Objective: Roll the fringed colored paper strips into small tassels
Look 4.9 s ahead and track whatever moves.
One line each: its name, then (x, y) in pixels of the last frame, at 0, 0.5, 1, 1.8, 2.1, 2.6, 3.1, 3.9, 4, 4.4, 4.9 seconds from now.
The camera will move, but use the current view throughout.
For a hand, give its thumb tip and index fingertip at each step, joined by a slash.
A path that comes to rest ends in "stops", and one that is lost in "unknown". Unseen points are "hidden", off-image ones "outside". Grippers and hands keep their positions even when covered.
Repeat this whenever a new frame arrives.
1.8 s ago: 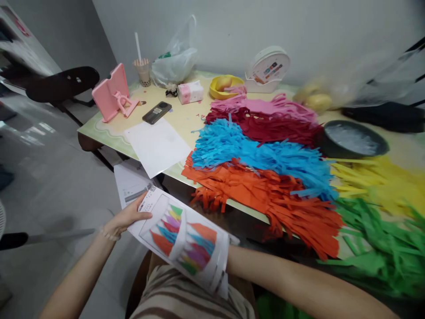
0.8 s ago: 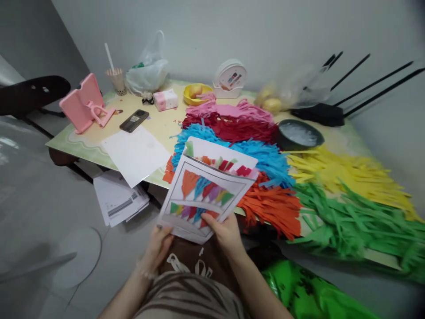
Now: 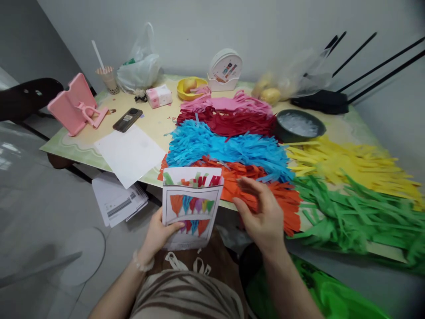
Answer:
white packet with tassel garland picture: (191, 208) (198, 224) (196, 215) (199, 223) (198, 225) (198, 226) (198, 227) (198, 229) (198, 228) (197, 229) (197, 233)
left hand: (187, 224)/(179, 210) (193, 235)/(189, 213) (185, 208)/(166, 184) (180, 195)/(177, 185) (176, 193)/(176, 191) (176, 192)/(177, 187) (177, 191)/(175, 190) (183, 195)/(185, 179) (185, 194)/(186, 180) (192, 190)/(192, 187) (193, 198)/(203, 195)
right hand: (222, 201)/(226, 184) (190, 223)/(193, 220) (234, 193)/(237, 181) (227, 200)/(227, 196) (227, 200)/(226, 199) (226, 200)/(229, 199) (226, 200)/(229, 200) (222, 200)/(215, 193) (222, 199)/(213, 192) (219, 198)/(209, 189) (217, 199)/(208, 195)

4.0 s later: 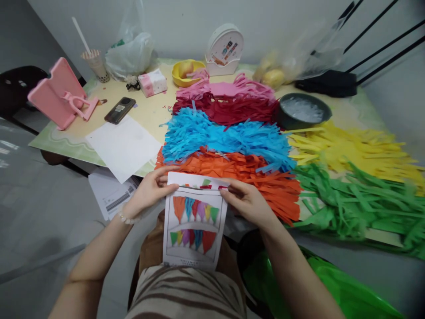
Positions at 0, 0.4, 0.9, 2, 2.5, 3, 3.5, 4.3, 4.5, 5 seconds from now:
white packet with tassel garland picture: (195, 222) (193, 222) (194, 227) (198, 234) (192, 235) (138, 220) (119, 220) (120, 213) stops
left hand: (180, 187)/(182, 172) (188, 183)/(188, 180) (189, 191)/(199, 188) (190, 205)/(206, 198) (187, 203)/(197, 199) (131, 205)/(140, 201) (132, 192)/(136, 194) (131, 188)/(134, 192) stops
right hand: (219, 192)/(211, 184) (216, 191)/(206, 181) (214, 191)/(205, 188) (227, 206)/(211, 202) (211, 207)/(202, 200) (169, 189)/(162, 186) (139, 169)/(133, 165) (130, 163)/(121, 160) (128, 164)/(119, 162) (133, 158)/(126, 156)

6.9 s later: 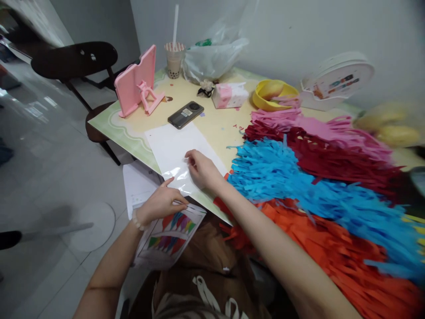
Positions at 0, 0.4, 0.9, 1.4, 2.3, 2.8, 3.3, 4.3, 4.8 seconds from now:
white packet with tassel garland picture: (170, 235) (184, 247) outside outside outside hidden hidden hidden hidden
left hand: (187, 206)/(189, 208) (189, 220)/(194, 217) (302, 291)/(303, 278) (289, 286)/(304, 284) outside (336, 301)/(331, 291) (306, 254)/(300, 246) (309, 255)/(302, 246) (311, 254)/(301, 250)
right hand: (193, 165)/(186, 158) (239, 197)/(251, 179) (332, 306)/(357, 297) (343, 309)/(368, 306) outside/(372, 313) unknown

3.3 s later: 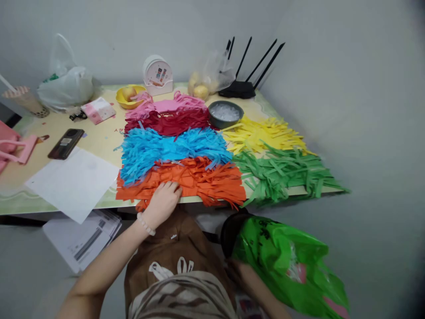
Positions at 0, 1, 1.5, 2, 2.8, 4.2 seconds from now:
right hand: (221, 256)/(221, 263) (197, 191)/(197, 193) (194, 192)/(193, 192) (195, 192)/(195, 193) (194, 192)/(195, 193) (173, 209)/(165, 202)

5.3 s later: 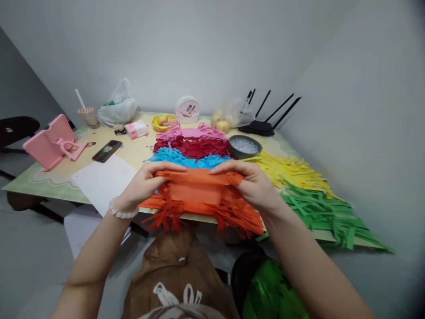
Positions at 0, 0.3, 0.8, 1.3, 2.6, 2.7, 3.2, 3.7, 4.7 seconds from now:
orange fringed paper strip: (197, 188) (198, 185) (200, 186) (197, 188) (196, 189) (197, 189) (195, 190) (198, 192) (200, 200)
left hand: (169, 178)/(180, 175) (166, 185)/(179, 185) (191, 188)/(177, 195) (181, 184)/(177, 191) (180, 186)/(188, 184) (180, 186)/(188, 187) (185, 188)/(185, 182) (187, 189)/(186, 187) (194, 196)/(196, 200)
right hand: (222, 179)/(210, 176) (225, 182)/(217, 190) (226, 191)/(206, 177) (211, 186)/(219, 190) (217, 189)/(210, 187) (217, 190)/(210, 189) (218, 192)/(209, 191) (214, 189)/(210, 188) (219, 201)/(205, 206)

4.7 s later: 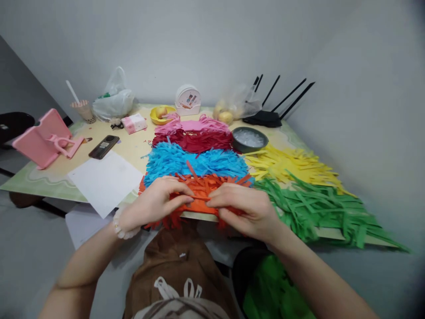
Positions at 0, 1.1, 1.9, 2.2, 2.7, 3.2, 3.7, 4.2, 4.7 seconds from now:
orange fringed paper strip: (199, 204) (197, 173) (196, 179) (197, 189) (193, 187) (193, 188) (193, 188) (193, 186) (187, 184)
left hand: (193, 199)/(196, 203) (182, 162)/(187, 160) (194, 168)/(193, 171) (196, 177)/(195, 180) (192, 178)/(191, 181) (192, 178)/(191, 181) (192, 179)/(191, 182) (192, 178)/(192, 182) (189, 172)/(189, 174)
right hand: (220, 206)/(205, 211) (231, 146)/(224, 149) (253, 133)/(253, 132) (250, 134)/(252, 133) (248, 134)/(250, 133) (249, 134)/(250, 134) (247, 136)/(249, 136) (234, 135)/(235, 133) (225, 137)/(224, 137)

